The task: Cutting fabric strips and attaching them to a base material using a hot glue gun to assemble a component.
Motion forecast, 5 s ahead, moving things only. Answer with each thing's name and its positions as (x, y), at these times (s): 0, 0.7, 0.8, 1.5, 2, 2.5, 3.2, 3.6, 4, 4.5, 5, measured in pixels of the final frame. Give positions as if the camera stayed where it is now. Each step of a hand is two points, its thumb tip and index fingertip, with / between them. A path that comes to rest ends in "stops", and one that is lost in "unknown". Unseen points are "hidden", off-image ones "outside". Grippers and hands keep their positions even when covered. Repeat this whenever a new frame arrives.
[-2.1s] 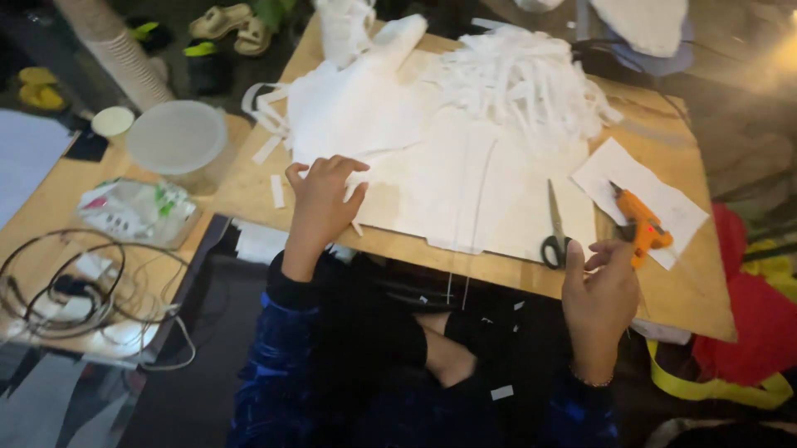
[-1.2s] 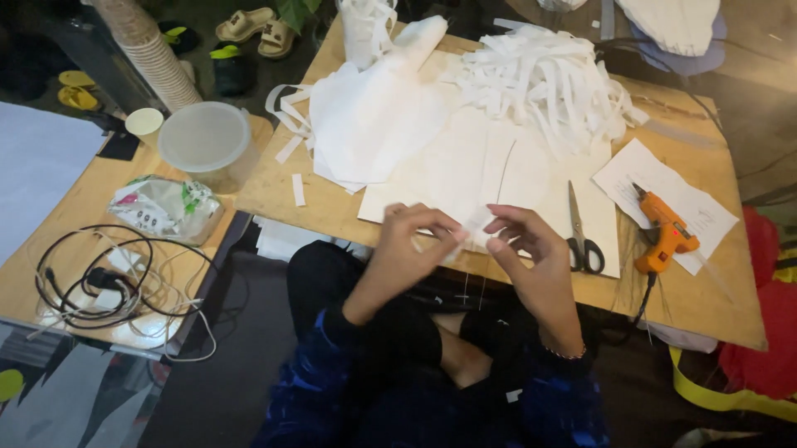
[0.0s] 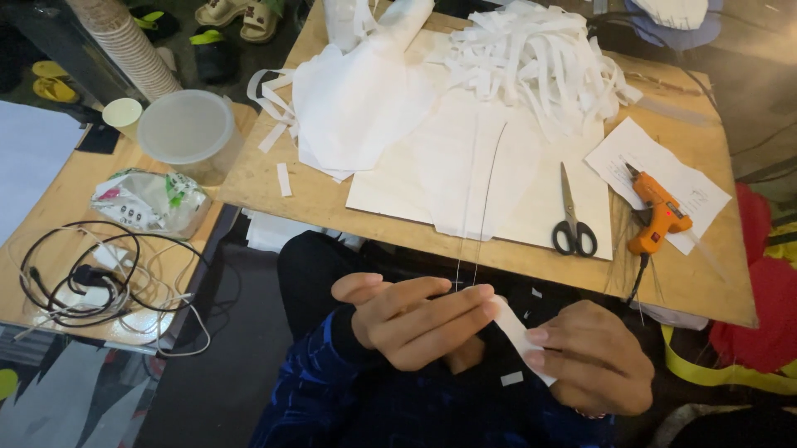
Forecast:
long white fabric strip: (518, 333) (516, 292) (517, 287) (556, 260) (544, 226) (521, 172) (491, 166) (483, 166) (482, 164) (484, 167) (484, 171)
left hand: (463, 342)/(500, 305) (487, 301)/(494, 293) (507, 308)/(495, 293) (541, 282)/(542, 269) (490, 194)/(495, 179) (529, 173)/(536, 178) (469, 199)/(470, 177) (462, 202)/(461, 178) (466, 199)/(467, 182) (468, 199)/(472, 182) (469, 200)/(473, 186)
right hand: (560, 370)/(533, 351) (526, 289)/(554, 290) (529, 286)/(563, 280) (566, 230)/(579, 213) (585, 176)/(592, 175) (552, 102)/(557, 97) (524, 114)/(524, 105) (520, 111)/(518, 103) (516, 116)/(512, 106) (513, 122)/(514, 110) (514, 122)/(523, 112)

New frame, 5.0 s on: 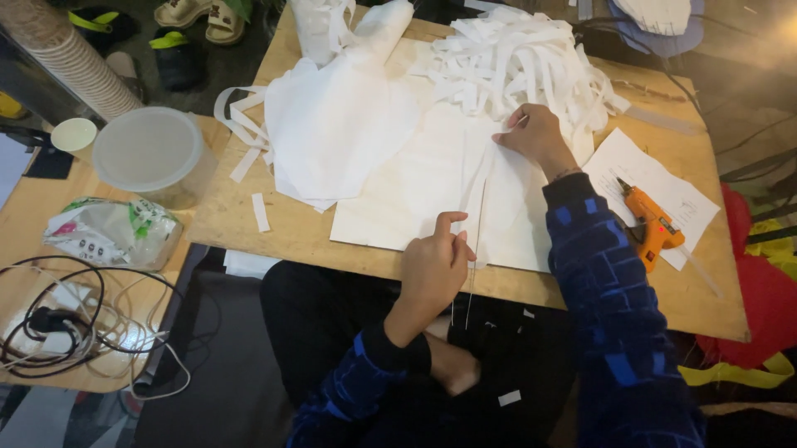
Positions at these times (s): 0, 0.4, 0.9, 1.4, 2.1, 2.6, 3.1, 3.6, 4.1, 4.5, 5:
long white fabric strip: (473, 195) (472, 196) (476, 196) (477, 195) (483, 215) (483, 209) (484, 215) (487, 222) (489, 222) (484, 221) (479, 221)
left hand: (461, 237)/(464, 220) (469, 244)/(472, 229) (471, 250)/(475, 236) (480, 253)/(485, 235) (479, 206)/(463, 180) (481, 152)/(501, 143) (495, 167)/(495, 151) (493, 176)/(497, 149) (489, 174)/(492, 153) (487, 175)/(492, 153) (489, 182)/(493, 151)
right hand: (501, 139)/(510, 128) (494, 137)/(513, 123) (492, 138)/(504, 117) (509, 121)/(510, 120) (499, 174)/(515, 158) (490, 189)/(506, 167) (490, 215)/(499, 190) (485, 266)/(502, 235) (495, 275)/(505, 263) (484, 274)/(494, 263) (472, 274)/(484, 268)

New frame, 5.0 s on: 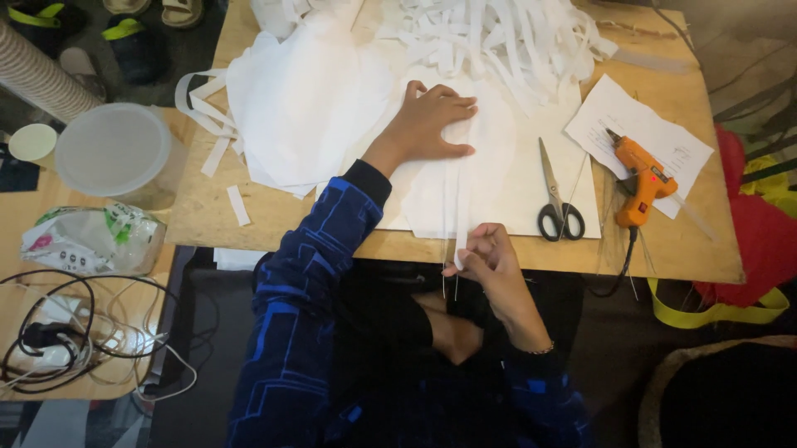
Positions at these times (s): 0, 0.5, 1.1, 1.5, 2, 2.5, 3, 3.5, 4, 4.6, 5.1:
long white fabric strip: (464, 193) (463, 193) (457, 194) (455, 193) (456, 192) (464, 189) (464, 188) (465, 179) (466, 176) (484, 35) (484, 35)
left hand: (472, 151)/(474, 117) (470, 158)/(477, 113) (467, 159)/(476, 109) (468, 169)/(476, 108) (473, 178)/(478, 110) (474, 178)/(476, 111) (473, 177)/(475, 112) (459, 130)/(475, 106) (461, 131)/(472, 108) (447, 102)/(458, 79) (469, 135)/(472, 105)
right hand: (462, 248)/(474, 241) (461, 261)/(468, 242) (452, 263)/(459, 246) (460, 265)/(472, 248) (459, 240)/(476, 217) (462, 224)/(468, 222) (479, 246)/(465, 233) (468, 249)/(456, 238) (471, 245)/(459, 231) outside (647, 183)/(662, 206)

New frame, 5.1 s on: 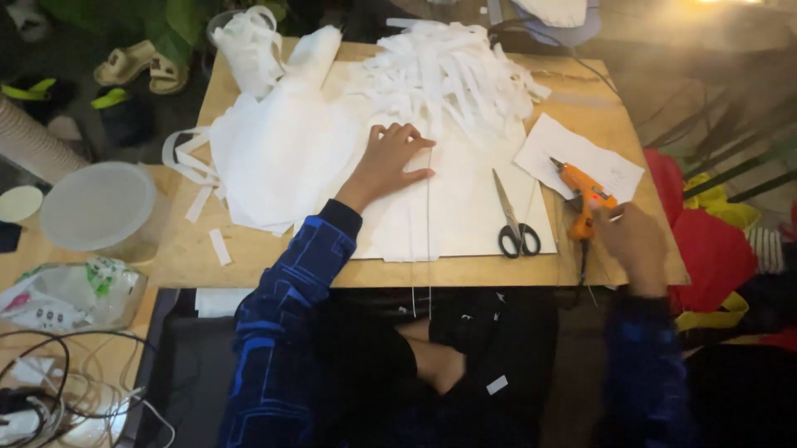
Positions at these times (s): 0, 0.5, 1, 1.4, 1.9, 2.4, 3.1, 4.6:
orange hot glue gun: (588, 192) (596, 178) (608, 170) (593, 143) (544, 146) (538, 150) (525, 152) (491, 138)
right hand: (591, 200)/(609, 220) (593, 199)/(599, 208) (605, 182)/(602, 183) (591, 169)/(582, 146) (547, 172)/(550, 151) (541, 174)/(545, 157) (528, 174)/(531, 157) (494, 159)/(505, 142)

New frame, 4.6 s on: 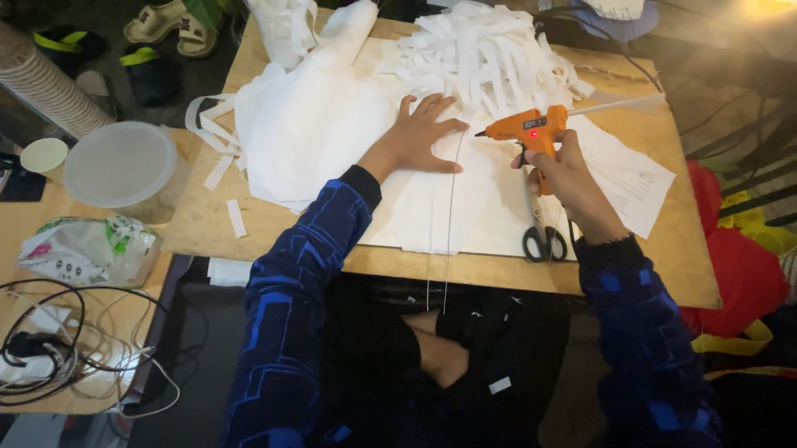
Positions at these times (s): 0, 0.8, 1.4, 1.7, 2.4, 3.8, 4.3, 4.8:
orange hot glue gun: (529, 129) (511, 122) (506, 122) (506, 122) (505, 122) (501, 127) (498, 131) (497, 134)
right hand: (530, 152)/(544, 135) (512, 148)/(526, 130) (508, 147)/(522, 130) (507, 147)/(521, 130) (507, 146)/(521, 130) (503, 155)/(518, 135) (502, 156)/(517, 136) (503, 163)/(516, 139)

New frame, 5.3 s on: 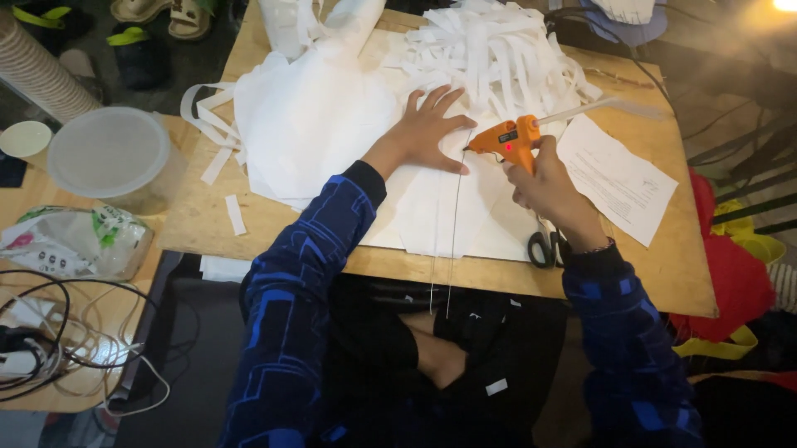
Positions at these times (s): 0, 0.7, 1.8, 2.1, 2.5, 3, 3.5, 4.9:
orange hot glue gun: (507, 139) (506, 145) (513, 150) (518, 148) (516, 150) (510, 151) (512, 154) (514, 163)
right hand: (514, 170)/(528, 148) (509, 169)/(523, 160) (518, 183)/(529, 160) (516, 177)/(531, 157) (516, 179)/(531, 157) (514, 181)/(526, 160) (514, 183)/(528, 161) (515, 192)/(530, 181)

